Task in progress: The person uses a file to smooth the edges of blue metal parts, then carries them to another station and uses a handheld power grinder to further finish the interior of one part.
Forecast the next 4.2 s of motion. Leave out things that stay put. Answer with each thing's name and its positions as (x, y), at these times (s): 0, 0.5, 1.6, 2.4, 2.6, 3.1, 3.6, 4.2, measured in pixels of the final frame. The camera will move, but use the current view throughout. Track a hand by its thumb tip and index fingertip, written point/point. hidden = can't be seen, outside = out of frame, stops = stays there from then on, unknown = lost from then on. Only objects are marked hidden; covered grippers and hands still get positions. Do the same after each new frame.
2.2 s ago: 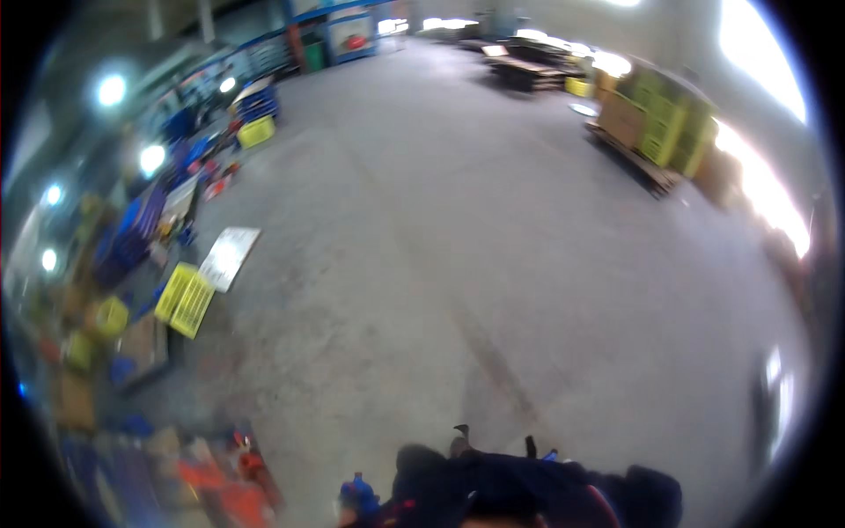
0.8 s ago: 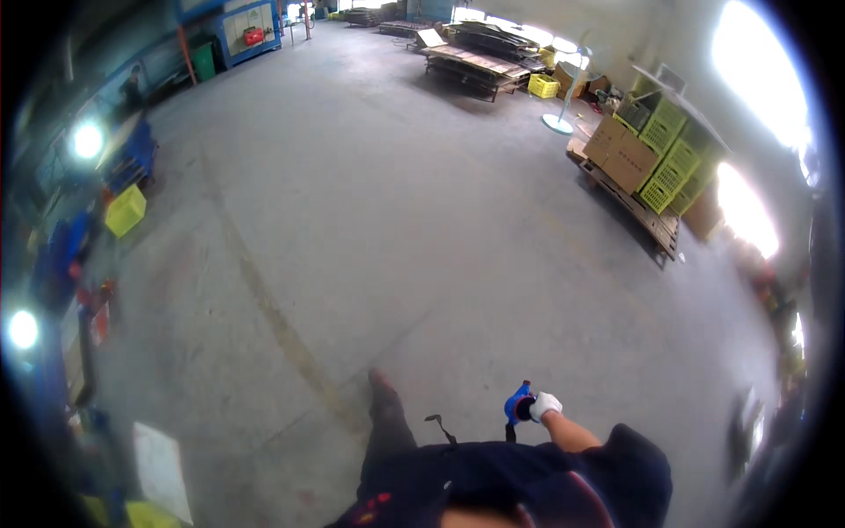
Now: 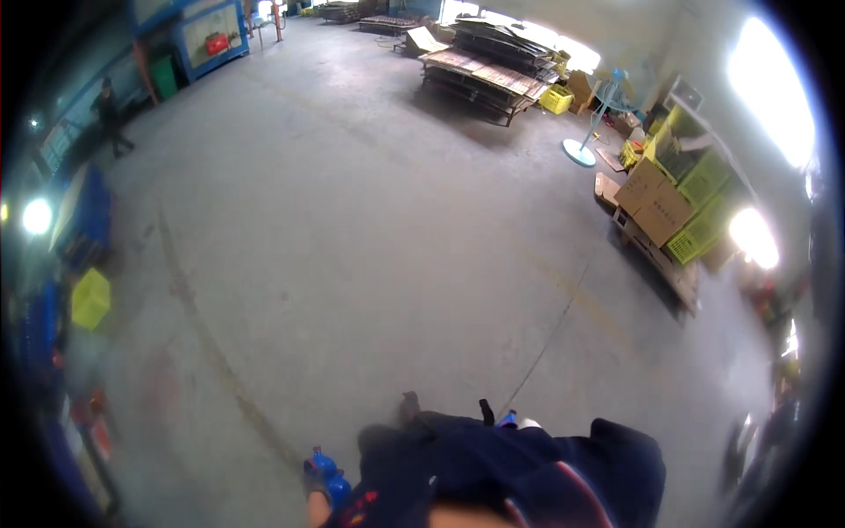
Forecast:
blue metal housing with red rims: (322, 466) hidden hidden (285, 85) (290, 73) (301, 52) (318, 39) (334, 28)
blue metal housing with red rims: (338, 491) hidden hidden hidden hidden (299, 55) (314, 41) (328, 30)
blue metal housing with red rims: (508, 421) (456, 273) (368, 109) (354, 71) (357, 63) (362, 49) (365, 39) (366, 36)
left hand: (324, 467)/(308, 463) (310, 340)/(299, 348) (279, 136)/(274, 144) (284, 83)/(280, 89) (290, 77)/(285, 83) (301, 51)/(296, 55) (313, 49)/(309, 51) (335, 28)/(331, 30)
right hand: (518, 433)/(520, 431) (461, 270)/(468, 273) (368, 103)/(373, 107) (355, 66)/(358, 69) (357, 59)/(360, 61) (351, 52)/(354, 54) (366, 36)/(368, 38) (366, 34)/(367, 35)

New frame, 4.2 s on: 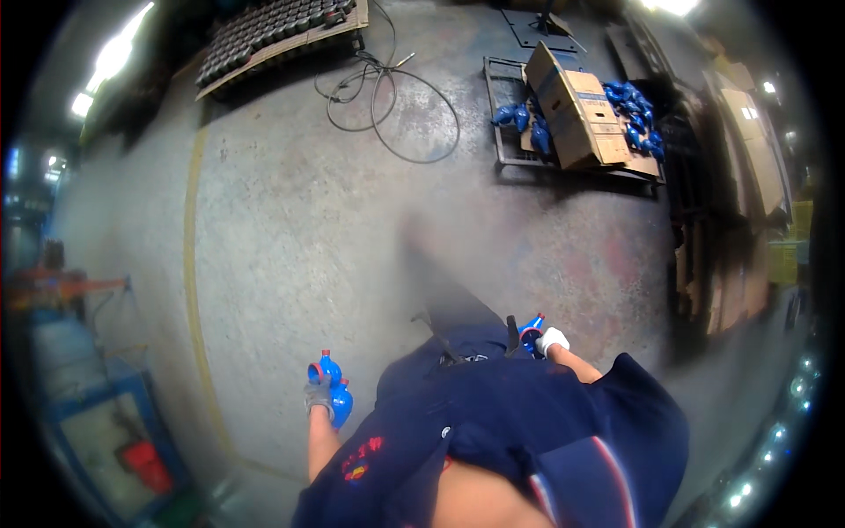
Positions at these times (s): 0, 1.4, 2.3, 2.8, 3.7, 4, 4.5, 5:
blue metal housing with red rims: (325, 371) (405, 94) (410, 100) stops
blue metal housing with red rims: (339, 403) (395, 108) stops
blue metal housing with red rims: (531, 335) (408, 146) (410, 122) stops
silver pencil grinder with pink tip and hose: (403, 61) (403, 61) (402, 62) (409, 96) (396, 105) (397, 107) (397, 106) (392, 100)
left hand: (332, 372)/(323, 376) (403, 97)/(398, 101) (393, 69)/(389, 69) (393, 99)/(395, 102) (383, 102)/(379, 108) (383, 106)/(383, 109) (384, 105)/(386, 107) (379, 99)/(373, 105)
right hand: (539, 340)/(545, 339) (410, 146)/(415, 151) (415, 112)/(420, 110) (412, 96)/(409, 97) (383, 102)/(388, 101) (388, 105)/(391, 106) (388, 105)/(390, 106) (381, 100)/(386, 99)

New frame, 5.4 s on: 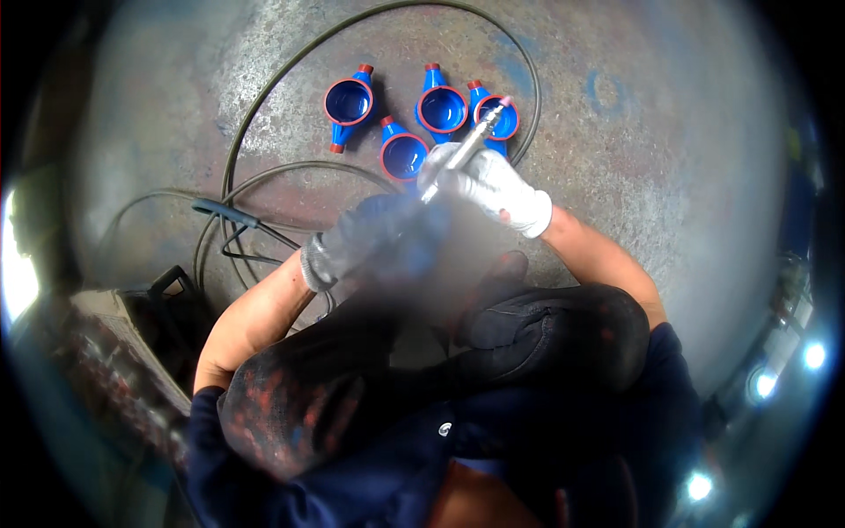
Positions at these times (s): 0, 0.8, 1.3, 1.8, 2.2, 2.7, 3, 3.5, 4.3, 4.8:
blue metal housing with red rims: (349, 103) (363, 121) (389, 150) (342, 156) (264, 162) (283, 142) (282, 145) (294, 146) stops
silver pencil grinder with pink tip and hose: (466, 149) (490, 114) (488, 99) (491, 99) (537, 104) (354, 149) (345, 145) (343, 145) (358, 145) (347, 146)
left hand: (410, 207)/(422, 228) (337, 126)/(363, 123) (359, 139)/(400, 149) (367, 148)/(370, 124) (287, 133)/(292, 129) (311, 125)/(302, 119) (310, 128)/(304, 126) (318, 125)/(322, 130) stops
right hand: (448, 187)/(429, 180) (453, 128)/(430, 129) (448, 110)/(428, 104) (487, 115)/(441, 87) (547, 119)/(506, 103) (392, 175)/(354, 132) (385, 168)/(339, 129) (380, 168)/(338, 131) (396, 165)/(361, 134) (382, 166)/(340, 130)

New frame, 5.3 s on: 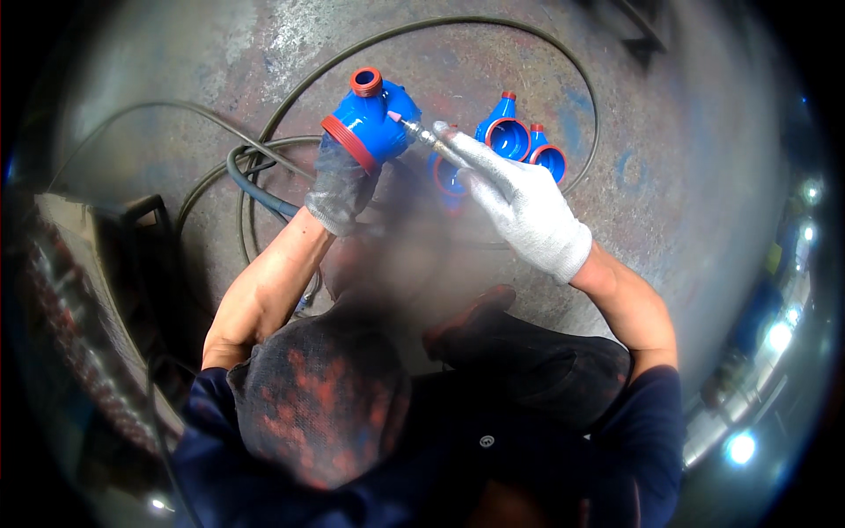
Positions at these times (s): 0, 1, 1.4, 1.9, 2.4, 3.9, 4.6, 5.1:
blue metal housing with red rims: (372, 121) (371, 121) (371, 123) (370, 123) (370, 122) (369, 120) (417, 107) (450, 106)
silver pencil grinder with pink tip and hose: (444, 149) (442, 148) (439, 152) (439, 152) (438, 150) (437, 149) (485, 88) (509, 74)
left hand: (403, 114)/(410, 118) (401, 113)/(406, 124) (403, 117)/(405, 124) (403, 118)/(405, 124) (402, 115)/(404, 123) (400, 116)/(403, 120) (411, 124)/(395, 89) (430, 158)/(409, 87)
right hand: (467, 182)/(446, 133) (469, 184)/(449, 136) (463, 184)/(441, 136) (463, 185)/(440, 136) (461, 183)/(440, 134) (462, 178)/(440, 131) (466, 114)/(463, 118) (485, 126)/(454, 109)

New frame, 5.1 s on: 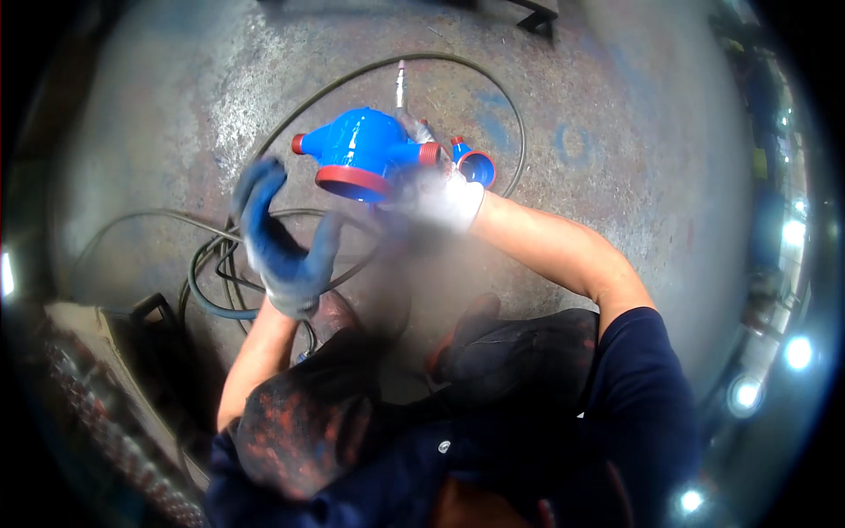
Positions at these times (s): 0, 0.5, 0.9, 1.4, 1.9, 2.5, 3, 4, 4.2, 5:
blue metal housing with red rims: (363, 153) (324, 138) (310, 192) (311, 209) (316, 211) stops
silver pencil grinder with pink tip and hose: (403, 106) (404, 106) (438, 112) (360, 208) (357, 210) (357, 211) (358, 212) (360, 212) stops
left hand: (333, 206)/(291, 160) (295, 155)/(318, 160) (269, 173)/(285, 173) (276, 178)/(289, 179) (287, 193)/(290, 182) (293, 194)/(295, 182) stops
right hand: (399, 159)/(369, 154) (391, 120)/(380, 130) (446, 126)/(419, 102) (384, 223)/(343, 202) (385, 222)/(339, 206) (385, 223)/(341, 208) (386, 223)/(340, 208) (392, 219)/(342, 208) stops

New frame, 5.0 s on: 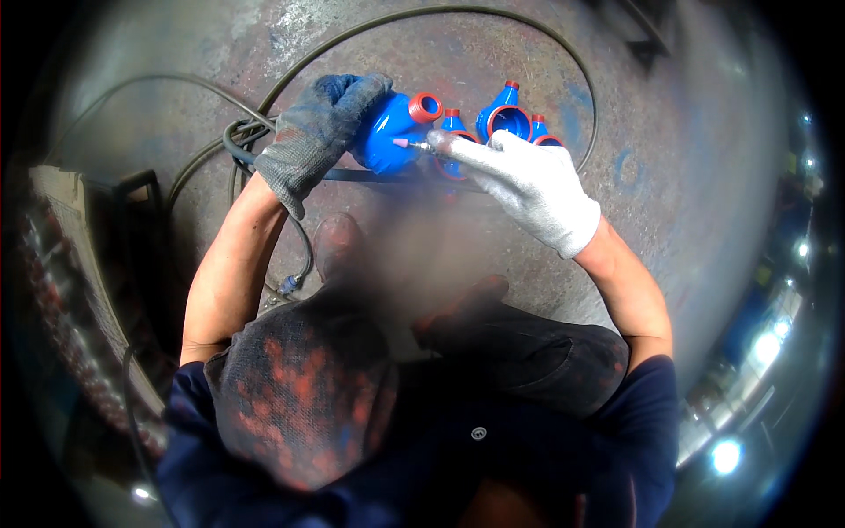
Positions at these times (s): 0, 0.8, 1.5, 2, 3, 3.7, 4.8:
blue metal housing with red rims: (392, 133) (391, 135) (390, 135) (390, 135) (388, 132) (395, 96) (404, 89)
silver pencil grinder with pink tip and hose: (454, 153) (449, 157) (450, 154) (449, 154) (451, 158) (478, 120) (466, 123)
left hand: (380, 101)/(375, 88) (382, 105)/(378, 89) (380, 106)/(377, 89) (379, 107)/(376, 89) (379, 105)/(375, 86) (358, 83)/(371, 84) (379, 111)/(377, 86)
right hand: (483, 175)/(439, 141) (480, 176)/(436, 143) (479, 174)/(436, 142) (478, 174)/(435, 143) (479, 182)/(439, 146) (484, 145)/(478, 102) (468, 146)/(460, 97)

